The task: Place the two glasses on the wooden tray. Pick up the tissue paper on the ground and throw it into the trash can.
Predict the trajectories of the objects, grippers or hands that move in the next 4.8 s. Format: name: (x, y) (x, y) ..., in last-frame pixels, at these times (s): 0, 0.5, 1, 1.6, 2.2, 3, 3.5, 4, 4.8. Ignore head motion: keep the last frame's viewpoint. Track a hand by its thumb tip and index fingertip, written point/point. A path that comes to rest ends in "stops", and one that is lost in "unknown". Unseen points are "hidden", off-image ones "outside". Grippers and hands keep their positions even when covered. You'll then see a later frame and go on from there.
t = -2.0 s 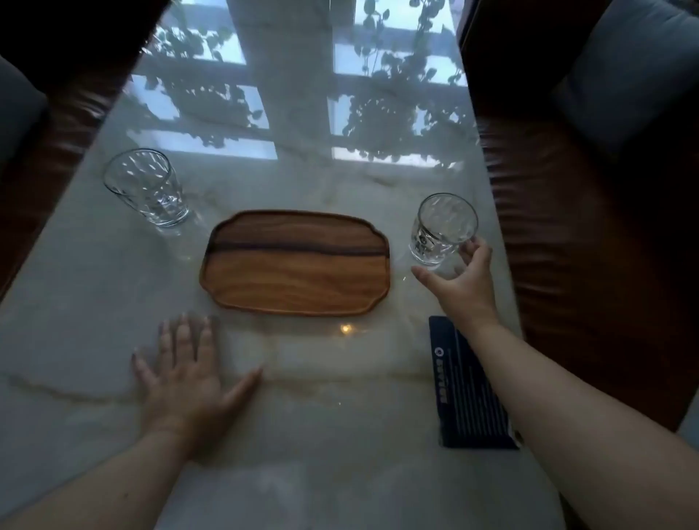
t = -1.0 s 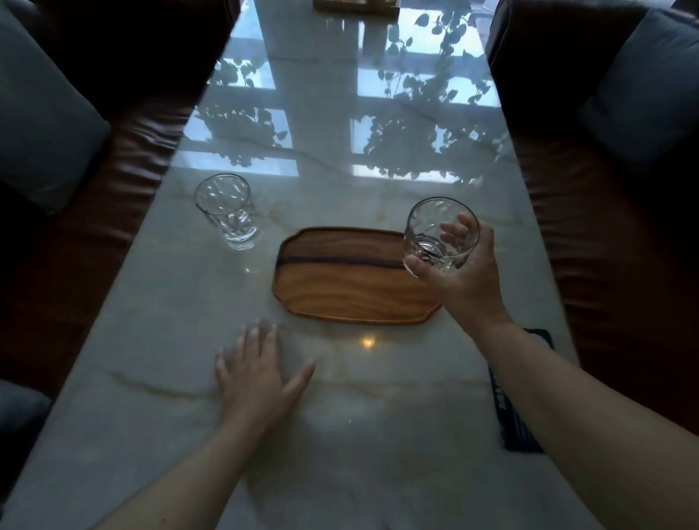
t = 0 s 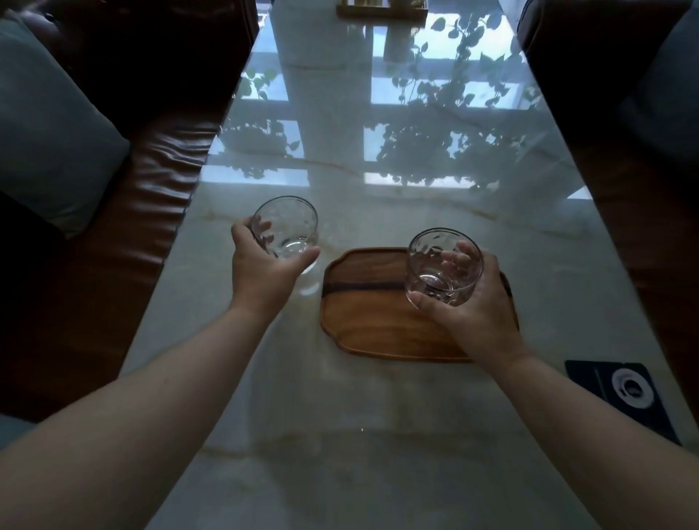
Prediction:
clear drinking glass: (443, 269) (494, 286) (495, 291) (477, 282) (470, 284) (470, 284) (470, 284) hidden hidden
clear drinking glass: (286, 232) (391, 257) (384, 274) (377, 279) (381, 284) (381, 284) (381, 284) hidden hidden
left hand: (317, 248)/(264, 219) (420, 291)/(370, 236) (412, 306)/(367, 255) (406, 317)/(344, 256) outside/(400, 422) outside outside outside outside
right hand: (409, 298)/(453, 247) (464, 310)/(508, 264) (468, 319)/(510, 271) (456, 320)/(496, 258) (543, 522)/(541, 391) outside outside outside outside

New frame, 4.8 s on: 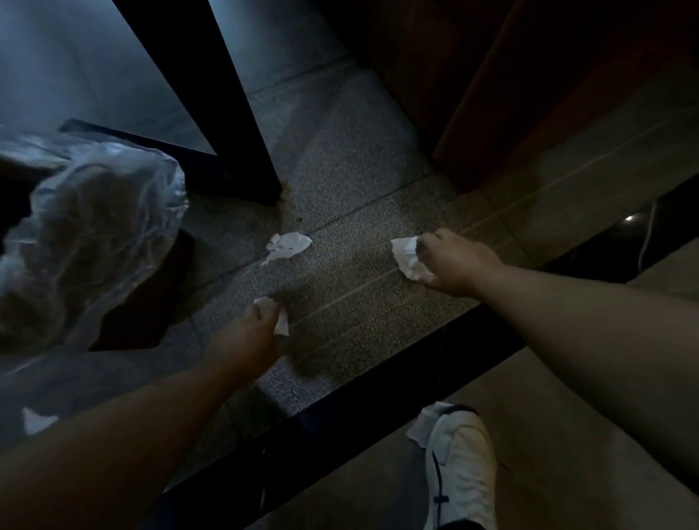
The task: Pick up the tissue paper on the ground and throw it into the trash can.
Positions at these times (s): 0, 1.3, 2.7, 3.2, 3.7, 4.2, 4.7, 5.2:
white tissue scrap: (408, 257) (401, 282) hidden hidden hidden hidden hidden hidden
white tissue scrap: (286, 247) (287, 264) (357, 372) (321, 334) outside hidden hidden hidden
white tissue scrap: (426, 423) (426, 423) (456, 431) (359, 334) (12, 221) hidden hidden hidden
left hand: (283, 349)/(274, 300) (293, 262)/(279, 258) (349, 367)/(336, 363) (308, 338)/(299, 328) outside outside outside outside
right hand: (414, 275)/(419, 241) (393, 274)/(399, 270) (446, 408)/(443, 404) (359, 321)/(368, 323) (7, 197)/(40, 197) outside outside outside

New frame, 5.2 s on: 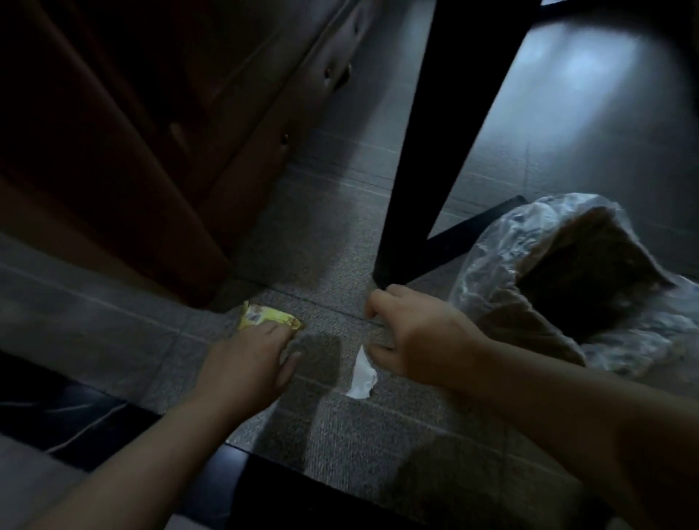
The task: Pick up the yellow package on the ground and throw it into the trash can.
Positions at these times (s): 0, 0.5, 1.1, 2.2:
white tissue scrap: (363, 375) (363, 375) (333, 383) (641, 263)
yellow snack package: (268, 319) (268, 319) (279, 327) (551, 244)
left hand: (302, 353)/(293, 342) (276, 353)/(265, 327) (282, 346)/(274, 305) (604, 264)/(592, 240)
right hand: (362, 342)/(364, 306) (362, 399)/(351, 367) (337, 381)/(332, 377) (651, 271)/(674, 272)

